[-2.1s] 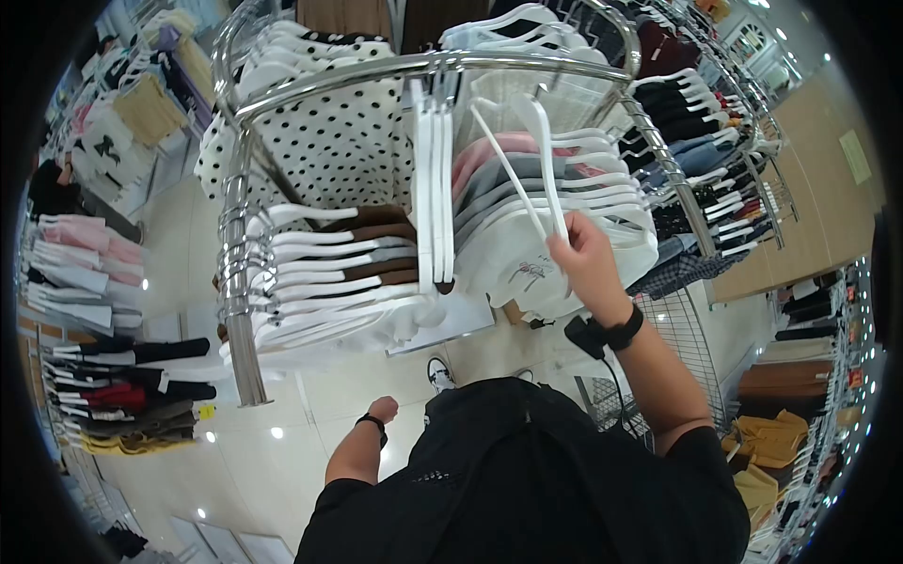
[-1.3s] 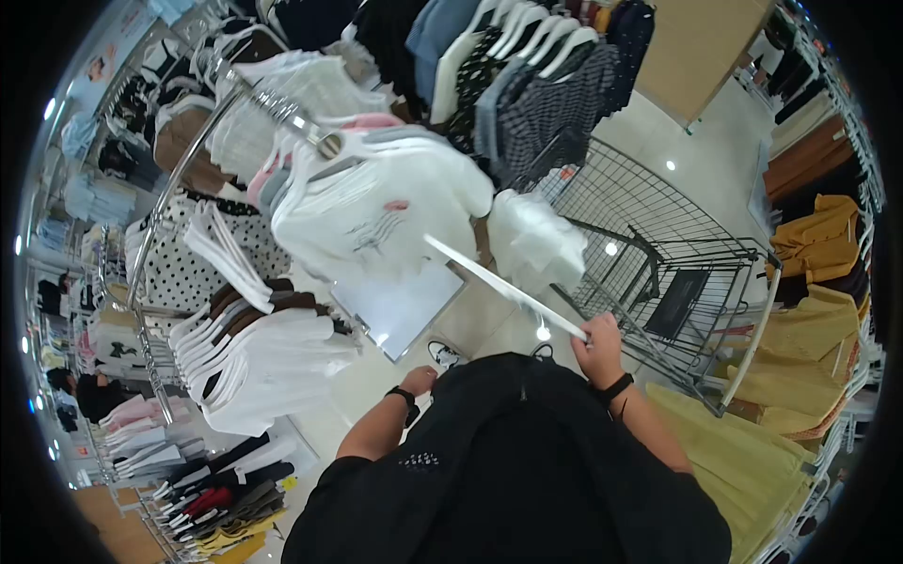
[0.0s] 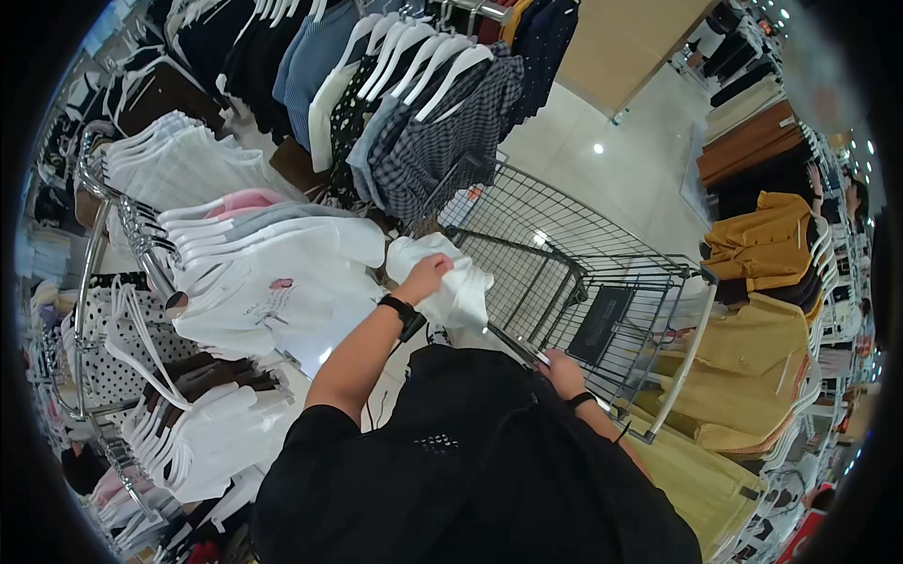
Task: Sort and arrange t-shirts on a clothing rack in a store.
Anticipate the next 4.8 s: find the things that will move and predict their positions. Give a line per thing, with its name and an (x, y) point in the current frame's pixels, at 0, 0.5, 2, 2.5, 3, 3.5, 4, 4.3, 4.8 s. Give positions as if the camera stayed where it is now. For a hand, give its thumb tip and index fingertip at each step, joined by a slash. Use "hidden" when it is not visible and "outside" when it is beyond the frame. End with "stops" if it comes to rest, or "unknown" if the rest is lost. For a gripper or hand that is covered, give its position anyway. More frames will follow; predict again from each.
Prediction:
white plastic hanger: (543, 361) (530, 346) (390, 561) (388, 562) (505, 473) (562, 387) (523, 411) (471, 429) (485, 427)
white t-shirt with pink print and lettering: (449, 286) (434, 304) (438, 520) (426, 535) (443, 509) (464, 447) (479, 453) (456, 447) (472, 431)
left hand: (451, 263)/(449, 263) (385, 295)/(393, 301) (419, 561)/(410, 557) outside (415, 544)/(418, 540) (452, 508)/(453, 506) (470, 499)/(472, 495) (400, 511)/(414, 507) (414, 497)/(419, 495)
right hand: (538, 361)/(549, 358) (538, 355)/(544, 351) (421, 562)/(419, 559) outside/(431, 554) (544, 455)/(534, 486) (603, 370)/(583, 404) (548, 367)/(532, 399) (500, 383)/(493, 398) (500, 408)/(496, 403)

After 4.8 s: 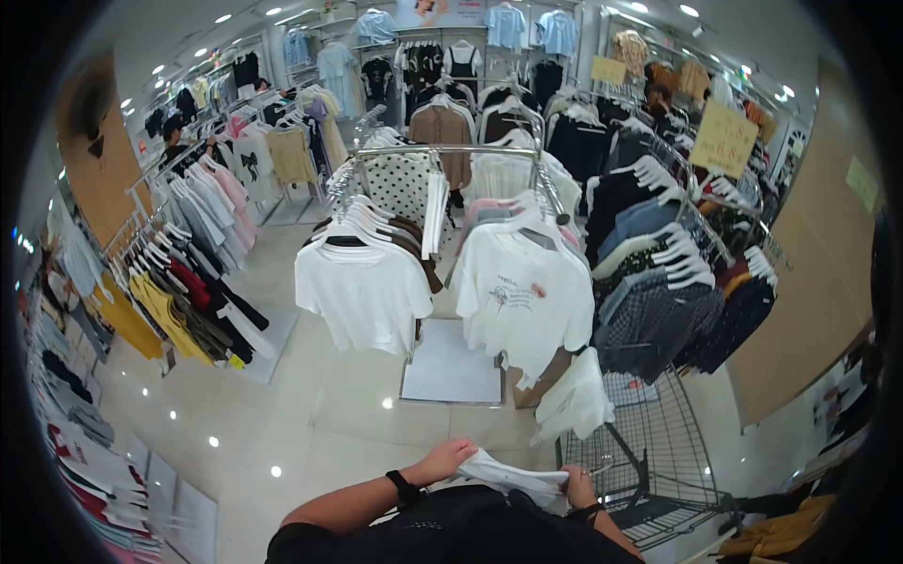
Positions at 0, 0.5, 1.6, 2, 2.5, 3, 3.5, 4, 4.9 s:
white plastic hanger: (536, 477) (494, 479) (486, 455) (512, 421) (530, 360) (563, 288) (542, 264) (552, 259) (541, 239)
white t-shirt with pink print and lettering: (511, 482) (470, 479) (472, 464) (493, 431) (514, 389) (527, 320) (519, 300) (525, 296) (528, 305)
left hand: (473, 443)/(469, 451) (446, 443)/(445, 446) (445, 421)/(448, 419) (506, 413)/(510, 405) (503, 359)/(502, 353) (484, 363)/(488, 372) (470, 350)/(467, 357) (408, 412)/(405, 412) (468, 438)/(468, 442)
right hand: (563, 470)/(561, 469) (525, 487)/(524, 480) (506, 461)/(506, 455) (526, 416)/(532, 419) (540, 345)/(545, 345) (574, 259)/(577, 271) (549, 234)/(555, 244) (578, 279)/(593, 270) (617, 401)/(611, 406)

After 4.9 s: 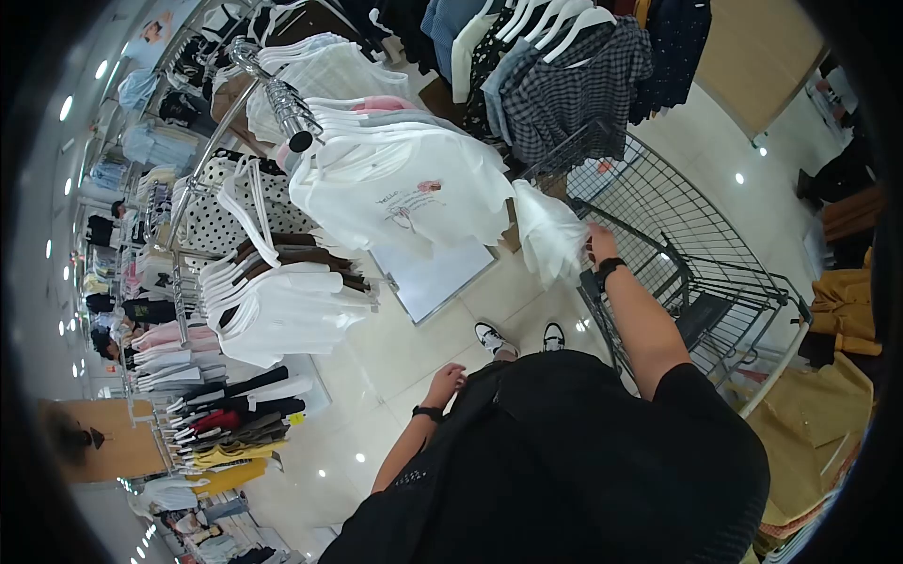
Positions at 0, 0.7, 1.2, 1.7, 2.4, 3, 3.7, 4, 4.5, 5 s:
white t-shirt with black bow print: (553, 237) (495, 292) (398, 411) (351, 440) (409, 424) (475, 386) (414, 403) (373, 409) (340, 401) (302, 347)
left hand: (460, 366)/(466, 367) (454, 354)/(450, 328) (399, 389)/(402, 378) (315, 452)/(321, 448) (413, 441)/(398, 416) (411, 403)/(410, 399) (380, 425)/(388, 426) (341, 430)/(349, 432) (324, 408)/(331, 409) (290, 361)/(296, 365)
right hand: (588, 219)/(586, 228) (435, 370)/(453, 361) (402, 402)/(393, 396) (384, 410)/(373, 387) (407, 417)/(416, 414) (520, 353)/(517, 348) (434, 363)/(427, 362) (391, 371)/(390, 368) (360, 341)/(364, 341) (261, 239)/(269, 229)

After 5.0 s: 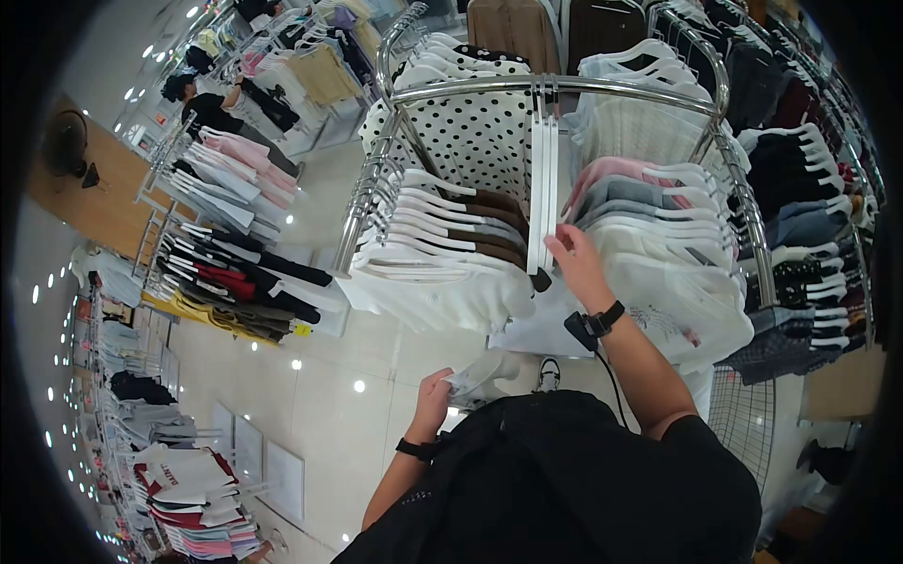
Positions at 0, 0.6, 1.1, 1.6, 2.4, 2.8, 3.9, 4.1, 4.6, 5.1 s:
white t-shirt with black bow print: (480, 378) (484, 363) (446, 408) (481, 439) (637, 553) (622, 537) (545, 484) (547, 486) (645, 499) (680, 469)
white plastic hanger: (553, 190) (581, 177) (594, 318) (677, 464) (721, 529) (664, 510) (580, 492) (562, 492) (671, 491) (705, 459)
left hand: (449, 379)/(453, 389) (445, 373)/(454, 377) (427, 407)/(437, 405) (476, 447)/(484, 444) (651, 562)/(643, 558) (620, 537)/(611, 539) (495, 483)/(495, 484) (529, 499)/(524, 492) (639, 504)/(641, 490) (671, 476)/(669, 468)
right hand: (549, 237)/(555, 228) (578, 229)/(582, 235) (581, 372)/(585, 375) (645, 463)/(659, 453) (751, 512)/(730, 524) (720, 510)/(697, 516) (641, 475)/(629, 476) (598, 483)/(608, 479) (687, 499)/(692, 488) (720, 472)/(726, 460)

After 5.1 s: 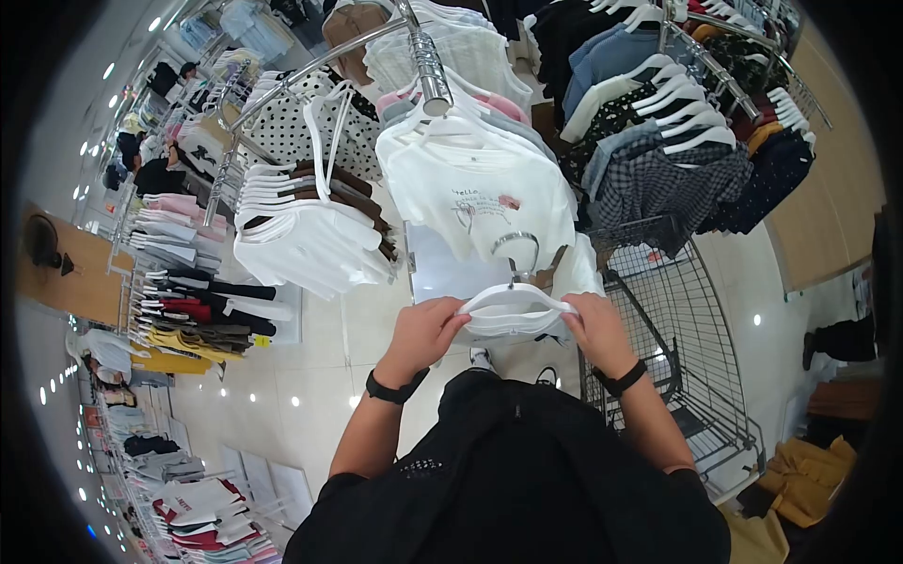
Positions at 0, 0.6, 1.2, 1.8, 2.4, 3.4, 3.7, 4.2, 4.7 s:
white t-shirt with black bow print: (515, 321) (470, 232) (470, 191) (484, 212) stops
white plastic hanger: (516, 293) (470, 166) (480, 159) (461, 142) stops
white t-shirt with gray print: hidden hidden hidden (586, 279) (587, 292) (551, 327) (446, 358) (341, 370) (331, 362)
left hand: (465, 314)/(462, 307) (418, 177)/(417, 174) (430, 162)/(429, 157) (434, 298)/(432, 301) (458, 381)/(457, 384) (512, 341)/(518, 331) (419, 363)/(435, 350) (321, 366)/(332, 360) (310, 356)/(312, 348)
right hand: (567, 313)/(568, 296) (512, 177)/(512, 165) (512, 159)/(513, 148) (590, 305)/(603, 299) (609, 307)/(606, 303) (525, 374)/(521, 362) (471, 351)/(475, 321) (353, 357)/(359, 355) (327, 352)/(334, 344)

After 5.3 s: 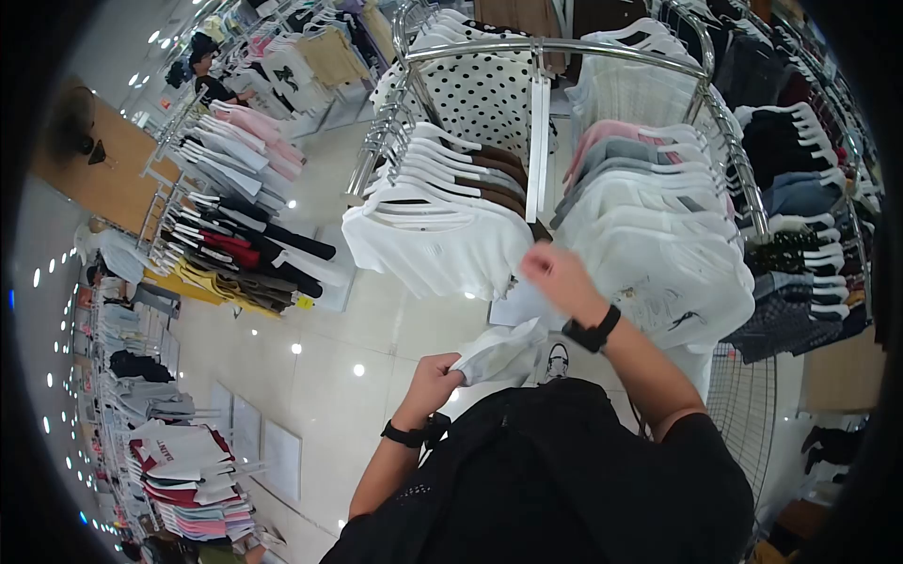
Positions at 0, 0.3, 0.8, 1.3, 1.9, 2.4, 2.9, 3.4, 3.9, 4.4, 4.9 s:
white t-shirt with gray print: (501, 354) (492, 349) (459, 380) (474, 402) (565, 446) (644, 487) (674, 524) (623, 493) (560, 493) (514, 464) (571, 447)
white plastic hanger: (545, 144) (546, 143) (602, 164) (616, 339) (724, 459) (653, 480) (689, 501) (650, 489) (577, 484) (523, 429) (597, 414)
left hand: (458, 372)/(469, 367) (451, 365)/(466, 353) (425, 358)/(436, 368) (467, 368)/(474, 378) (577, 414)/(576, 428) (642, 454)/(635, 461) (694, 503)/(683, 509) (618, 480)/(606, 477) (549, 489)/(549, 479) (462, 448)/(461, 440) (540, 433)/(539, 420)
right hand: (533, 243)/(537, 238) (534, 158)/(541, 160) (590, 230)/(591, 227) (680, 382)/(640, 374) (734, 482)/(703, 497) (713, 483)/(689, 489) (738, 496)/(714, 503) (662, 491)/(660, 489) (586, 498)/(593, 488) (585, 469)/(591, 455) (635, 445)/(642, 435)

